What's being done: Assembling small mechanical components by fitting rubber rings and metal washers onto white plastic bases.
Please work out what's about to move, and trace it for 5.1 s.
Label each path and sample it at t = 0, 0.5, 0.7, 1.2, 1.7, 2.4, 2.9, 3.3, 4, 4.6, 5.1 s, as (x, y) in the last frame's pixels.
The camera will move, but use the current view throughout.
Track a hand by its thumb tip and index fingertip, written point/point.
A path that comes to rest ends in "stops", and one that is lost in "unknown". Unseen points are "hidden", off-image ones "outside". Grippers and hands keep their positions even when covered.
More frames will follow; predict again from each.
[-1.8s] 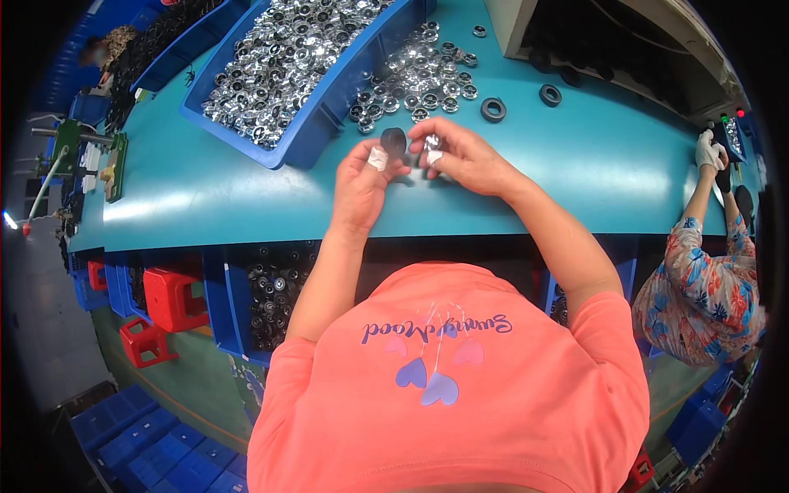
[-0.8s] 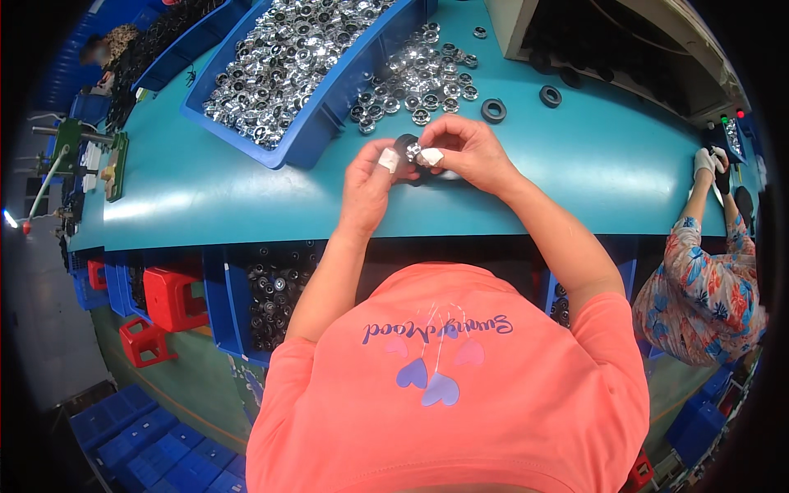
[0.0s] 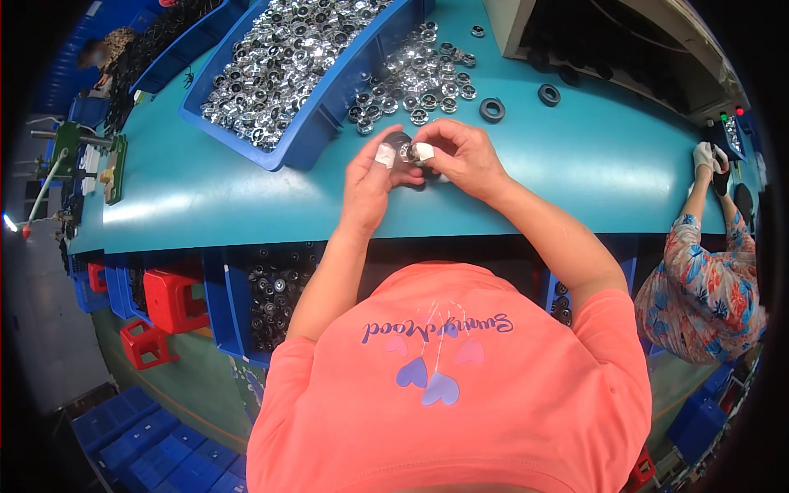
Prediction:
black rubber ring: (398, 148) (396, 145) (397, 143) (400, 145) (397, 150) (403, 150) (404, 144) (408, 137) (408, 132) (421, 138) (428, 141)
chrome wheel hub: (407, 152) (405, 151) (407, 149) (410, 147) (401, 154) (404, 153) (405, 146) (408, 139) (408, 132) (423, 138) (418, 137)
left hand: (387, 145)/(401, 129) (388, 143)/(397, 129) (390, 141)/(399, 127) (406, 150)/(408, 130) (404, 155)/(404, 132) (409, 151)/(408, 135) (408, 145)/(413, 130) (416, 135)/(415, 122) (429, 148)/(407, 107) (433, 153)/(426, 119) (426, 153)/(431, 121)
right hand: (418, 154)/(417, 147) (413, 167)/(409, 145) (419, 162)/(415, 142) (422, 158)/(416, 137) (418, 155)/(409, 145) (421, 161)/(409, 142) (420, 150)/(412, 140) (427, 149)/(414, 128) (428, 139)/(416, 125) (429, 141)/(420, 129) (427, 141)/(424, 133)

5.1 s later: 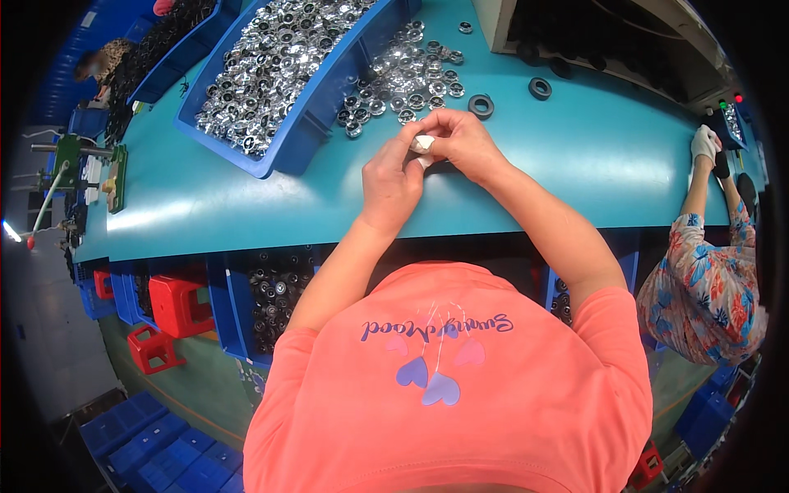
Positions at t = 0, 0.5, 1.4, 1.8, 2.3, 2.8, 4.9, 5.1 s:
black rubber ring: (417, 142) (399, 137) (403, 140) stops
left hand: (415, 154)/(418, 122) (409, 143)/(402, 117) (422, 156)/(407, 118) (423, 155)/(408, 119) (426, 156)/(410, 122) (429, 154)/(413, 124) (421, 153)/(407, 122) (418, 154)/(403, 127)
right hand: (415, 142)/(413, 134) (418, 136)/(404, 127) (414, 141)/(404, 130) (418, 141)/(404, 124) (421, 145)/(405, 114) stops

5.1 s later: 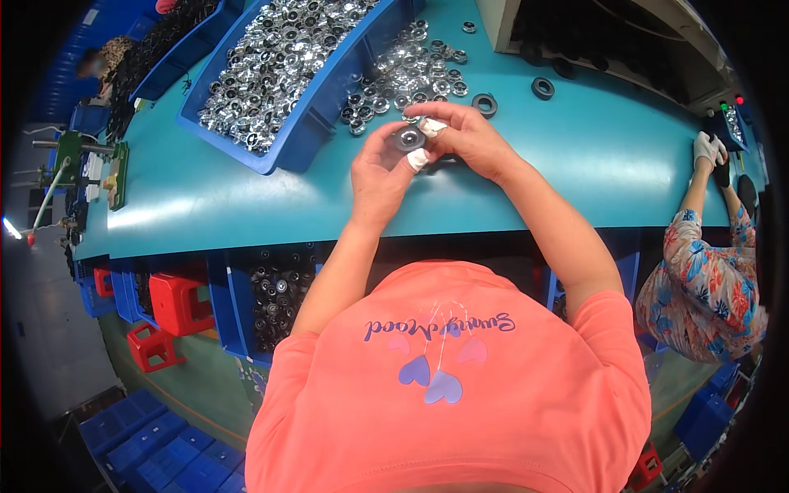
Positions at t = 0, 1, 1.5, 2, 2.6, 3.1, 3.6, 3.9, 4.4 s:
chrome wheel hub: (409, 138) (409, 146) (408, 142) (412, 147) (426, 140) (398, 134) (402, 135) (407, 136) (399, 138)
left hand: (421, 151)/(407, 124) (392, 138)/(402, 132) (395, 135)/(408, 128) (399, 137)/(413, 129) (427, 160)/(420, 120) (416, 153)/(395, 115) (418, 154)/(402, 119) (420, 154)/(409, 121) (411, 153)/(392, 119)
right hand: (422, 131)/(406, 114) (413, 157)/(409, 146) (411, 153)/(407, 132) (416, 157)/(407, 114) (428, 144)/(406, 115) (423, 129)/(410, 113) (422, 139)/(407, 115) (425, 134)/(407, 113) (427, 127)/(412, 112)

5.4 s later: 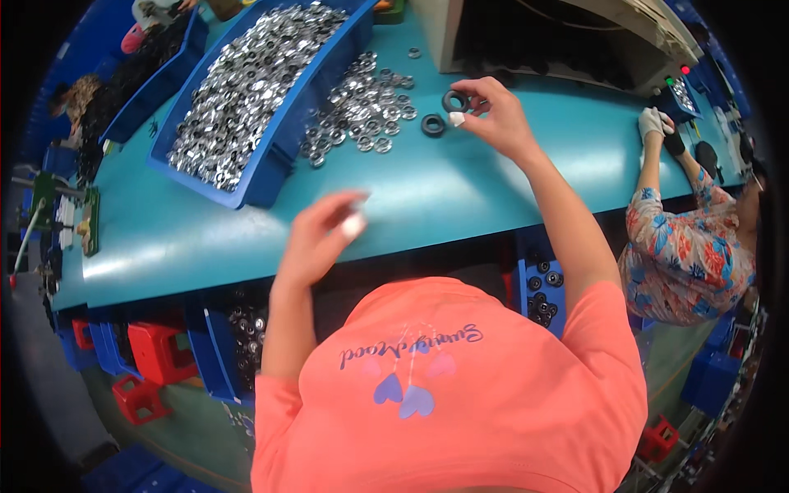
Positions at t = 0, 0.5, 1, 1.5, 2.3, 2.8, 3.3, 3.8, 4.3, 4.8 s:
black rubber ring: (456, 101) (352, 152) (353, 154) (349, 147) (353, 155) (355, 149) (353, 150) (357, 149) (356, 149) (347, 154)
chrome wheel hub: (391, 128) (391, 128) (390, 125) (394, 115) (389, 123) (381, 130) (371, 141) (371, 147) (366, 151) (347, 157)
left hand: (351, 217)/(353, 188) (328, 145)/(357, 128) (326, 146)/(355, 129) (358, 156)/(348, 131) (372, 167)/(343, 137) (360, 158)/(348, 134) (341, 154)/(351, 135) (359, 161)/(354, 138) (359, 160)/(356, 136) (348, 152)/(350, 139)
right hand: (456, 121)/(457, 93) (390, 118)/(382, 96) (396, 137)/(389, 122) (394, 127)/(396, 108) (392, 135)/(385, 116) (389, 141)/(375, 123) (380, 154)/(364, 132) (378, 159)/(370, 141) (374, 161)/(367, 144) (375, 153)/(362, 130)

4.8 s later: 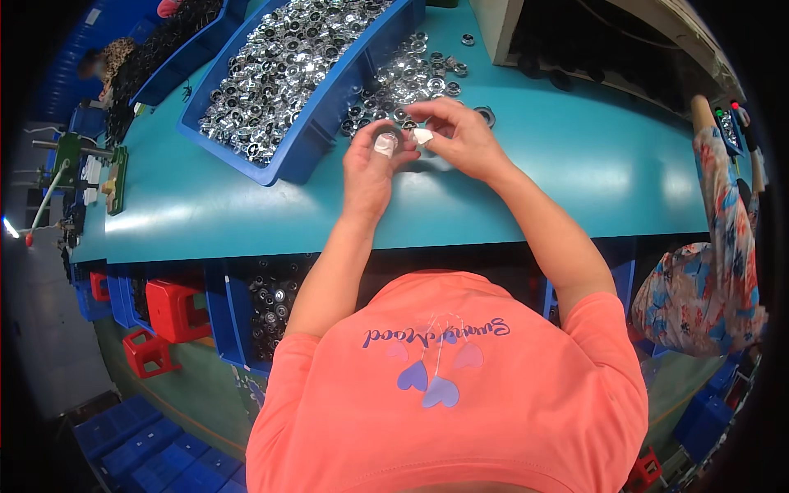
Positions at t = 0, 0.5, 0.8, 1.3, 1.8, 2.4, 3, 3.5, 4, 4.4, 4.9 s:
black rubber ring: (388, 138) (387, 141) (391, 137) (390, 142) (389, 139) (414, 142) (400, 136) (389, 153) (263, 245) (267, 251) hidden
black rubber ring: (483, 118) (483, 118) (483, 118) (483, 118) (483, 118) (483, 118) (483, 118) (485, 116) (487, 115) (485, 111) (433, 119)
chrome wheel hub: (388, 141) (387, 143) (391, 139) (390, 143) hidden hidden (400, 136) (389, 153) (263, 246) (269, 251) hidden
left hand: (390, 136)/(393, 122) (390, 139)/(389, 126) (395, 139)/(396, 121) (393, 137)/(393, 124) (392, 142)/(390, 121) (412, 152)/(407, 121) (414, 152)/(399, 119) (405, 168)/(382, 137) (244, 258)/(280, 236) (254, 263)/(282, 245) (329, 237)/(329, 207)
right hand: (419, 140)/(407, 114) (403, 165)/(391, 138) (408, 145)/(398, 127) (407, 153)/(396, 132) (405, 146)/(395, 130) (414, 141)/(407, 129) (417, 131)/(403, 125) (448, 103)/(438, 92) (484, 126)/(477, 99) (482, 121)/(480, 96) (440, 138)/(429, 93)

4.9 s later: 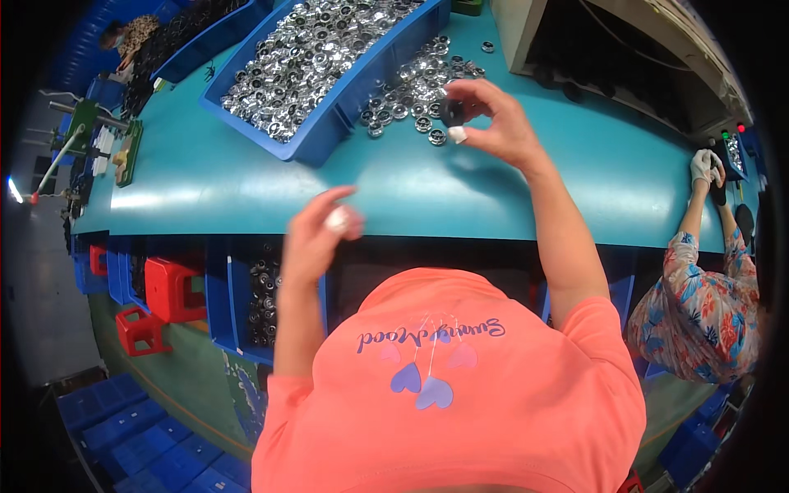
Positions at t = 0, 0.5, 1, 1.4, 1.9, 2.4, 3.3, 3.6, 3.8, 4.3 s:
black rubber ring: (452, 112) (423, 133) (423, 138) (423, 139) (420, 135) (421, 135) (421, 137) (417, 135) (412, 135) (411, 140)
chrome wheel hub: (473, 111) (473, 114) (472, 117) (450, 123) (442, 128) (429, 132) (426, 141) (423, 138) (412, 138) (412, 142)
left hand: (340, 217)/(342, 189) (399, 122)/(433, 116) (399, 124)/(434, 115) (397, 123)/(431, 118) (398, 127)/(424, 119) (407, 130)/(425, 121) (408, 128)/(426, 120) (423, 132)/(428, 121) (416, 134)/(421, 121) (416, 137)/(418, 128)
right hand: (456, 133)/(450, 91) (461, 113)/(461, 93) (465, 123)/(464, 106) (449, 135)/(445, 117) (442, 143)/(435, 120) (435, 144)/(432, 123) (440, 146)/(431, 135) (434, 147)/(430, 133) (434, 138)/(428, 124) (426, 152)/(416, 140)

